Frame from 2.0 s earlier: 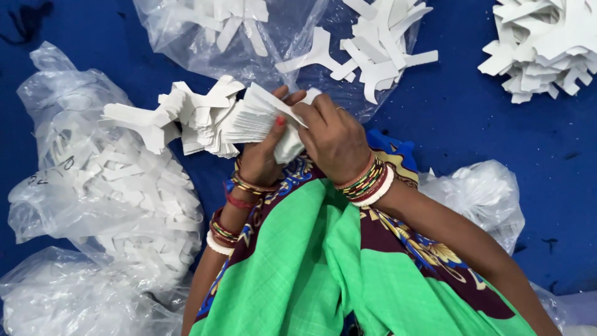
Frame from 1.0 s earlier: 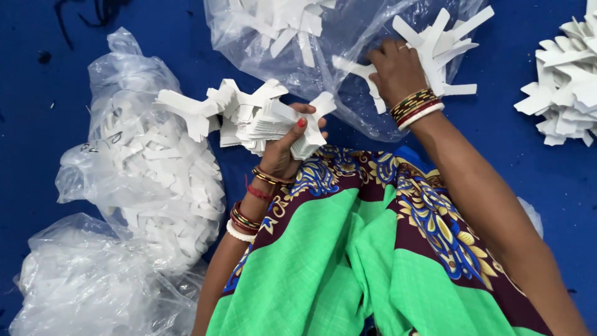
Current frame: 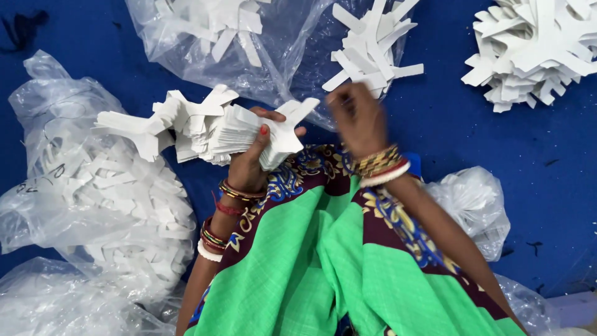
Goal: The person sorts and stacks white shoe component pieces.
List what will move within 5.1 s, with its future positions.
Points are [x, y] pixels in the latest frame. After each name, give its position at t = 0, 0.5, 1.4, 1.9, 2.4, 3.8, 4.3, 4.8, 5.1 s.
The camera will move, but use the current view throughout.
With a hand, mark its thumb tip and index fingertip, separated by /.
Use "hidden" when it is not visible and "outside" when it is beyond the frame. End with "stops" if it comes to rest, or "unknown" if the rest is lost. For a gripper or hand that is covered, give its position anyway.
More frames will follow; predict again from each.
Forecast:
stack of white Y-shaped pieces: [259, 133] [252, 135] [248, 134] [251, 132] [248, 136] [257, 138] [258, 134] [271, 144] [268, 142]
white Y-shaped piece: [384, 74] [403, 79] hidden hidden hidden hidden hidden hidden hidden
white Y-shaped piece: [368, 35] [368, 35] [405, 49] [577, 39] [559, 40] [559, 40] hidden hidden hidden
white Y-shaped piece: hidden hidden [378, 76] [378, 76] [381, 70] [284, 132] hidden hidden hidden
white Y-shaped piece: hidden hidden hidden hidden [360, 72] [360, 70] [391, 89] [287, 149] [292, 144]
left hand: [269, 129]/[269, 114] [260, 131]/[261, 115] [263, 128]/[264, 113] [266, 127]/[267, 112] [263, 129]/[264, 115] [274, 133]/[278, 119] [272, 130]/[278, 113] [298, 156]/[295, 128] [285, 144]/[290, 124]
right hand: [327, 103]/[333, 97] [421, 79]/[427, 75] [427, 51]/[433, 42] [582, 55]/[586, 53] [377, 82]/[379, 62] [381, 80]/[389, 62] [408, 83]/[409, 69] [285, 139]/[276, 136] [297, 107]/[286, 93]

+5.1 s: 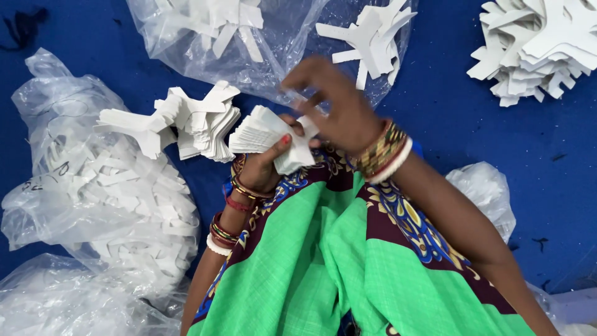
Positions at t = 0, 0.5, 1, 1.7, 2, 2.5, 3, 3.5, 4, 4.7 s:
stack of white Y-shaped pieces: [271, 138] [264, 135] [257, 136] [255, 135] [257, 133] [264, 133] [259, 134] [256, 134] [257, 133] [273, 135]
white Y-shaped piece: [359, 35] [361, 48] [460, 61] [578, 24] hidden hidden hidden hidden hidden hidden
white Y-shaped piece: hidden hidden [386, 67] [377, 64] [341, 113] [293, 131] [285, 133] hidden hidden hidden
white Y-shaped piece: hidden hidden [386, 24] [386, 24] [386, 24] [386, 24] [387, 23] [405, 69] [375, 37] [302, 134]
left hand: [288, 141]/[292, 120] [279, 133]/[284, 117] [273, 133]/[279, 116] [271, 132]/[277, 114] [269, 129]/[275, 110] [276, 136]/[282, 109] [274, 130]/[280, 114] [273, 132]/[278, 116] [272, 131]/[277, 113] [292, 139]/[298, 114]
right hand: [300, 103]/[289, 89] [361, 62]/[360, 32] [477, 67]/[478, 48] [404, 61]/[413, 51] [377, 95]/[378, 84] [322, 118]/[322, 111] [380, 42]/[396, 35] [422, 65]/[425, 58] [398, 36]/[396, 24] [323, 126]/[319, 121]

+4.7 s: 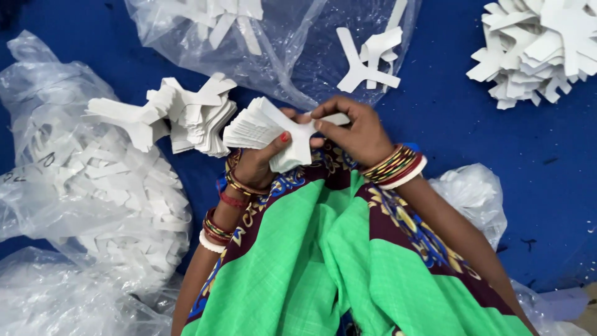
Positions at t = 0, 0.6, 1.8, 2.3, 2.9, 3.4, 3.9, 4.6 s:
stack of white Y-shaped pieces: [269, 133] [259, 128] [252, 128] [253, 128] [266, 128] [266, 124] [257, 128] [247, 132]
white Y-shaped piece: [298, 133] [284, 132] hidden hidden hidden hidden hidden hidden
white Y-shaped piece: [358, 71] [357, 81] [562, 37] hidden hidden hidden hidden hidden
white Y-shaped piece: [376, 47] [376, 47] [376, 52] [377, 88] [312, 98] [297, 112] [283, 125] hidden
white Y-shaped piece with thin curved arm: [388, 45] [388, 45] [388, 45] [388, 45] [388, 45] [388, 45] [387, 45] [595, 37]
left hand: [287, 137]/[294, 112] [272, 127]/[280, 109] [266, 128]/[270, 107] [269, 127]/[273, 107] [286, 125]/[286, 106] [285, 120]/[287, 101] [276, 131]/[272, 108] [268, 134]/[262, 110]
right hand: [319, 125]/[316, 120] [393, 91]/[399, 88] [380, 52]/[395, 32] [376, 81]/[384, 78] [317, 99]/[331, 57] [300, 119]/[309, 89] [395, 61]/[389, 35] [579, 46]/outside

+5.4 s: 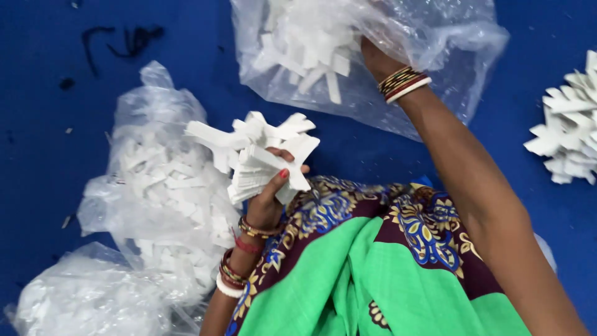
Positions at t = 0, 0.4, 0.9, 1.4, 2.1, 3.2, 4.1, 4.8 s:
stack of white Y-shaped pieces: [266, 173] [246, 182] [258, 167] [282, 157] [303, 139] [315, 148] [306, 147] [304, 147]
clear plastic bag: [368, 58] [377, 50] [419, 81] [411, 80] [385, 74] stops
handful of white Y-shaped pieces: [312, 42] [325, 34] [412, 88] [450, 119] [402, 100] stops
white Y-shaped piece: hidden hidden hidden hidden [427, 123] [337, 150] [319, 153] hidden
white Y-shaped piece: hidden hidden hidden hidden hidden [402, 98] [418, 106] [470, 100]
left hand: [285, 173]/[279, 150] [263, 186]/[255, 162] [277, 170]/[270, 145] [301, 157]/[294, 132] [321, 142]/[321, 118] [329, 157]/[331, 141] [301, 128]/[318, 141] [298, 129]/[317, 141]
right hand: [366, 34]/[360, 21] [340, 27]/[339, 10] [398, 83]/[421, 50] [358, 130]/[363, 99] [431, 128]/[434, 119] [354, 156]/[340, 133] [420, 99]/[427, 99] [474, 115]/[480, 114]

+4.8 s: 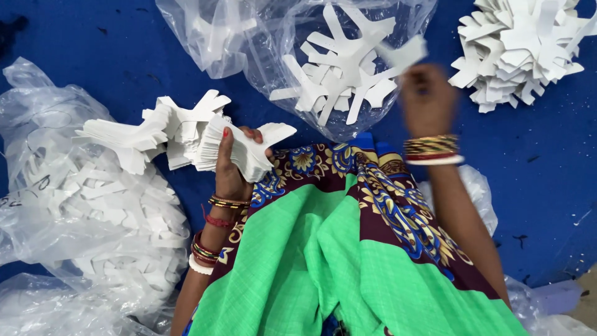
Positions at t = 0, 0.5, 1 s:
white Y-shaped piece: [401, 59] [525, 38] [525, 38]
right hand: [407, 75]/[413, 73] [396, 72]/[394, 61] [361, 64]/[362, 58]

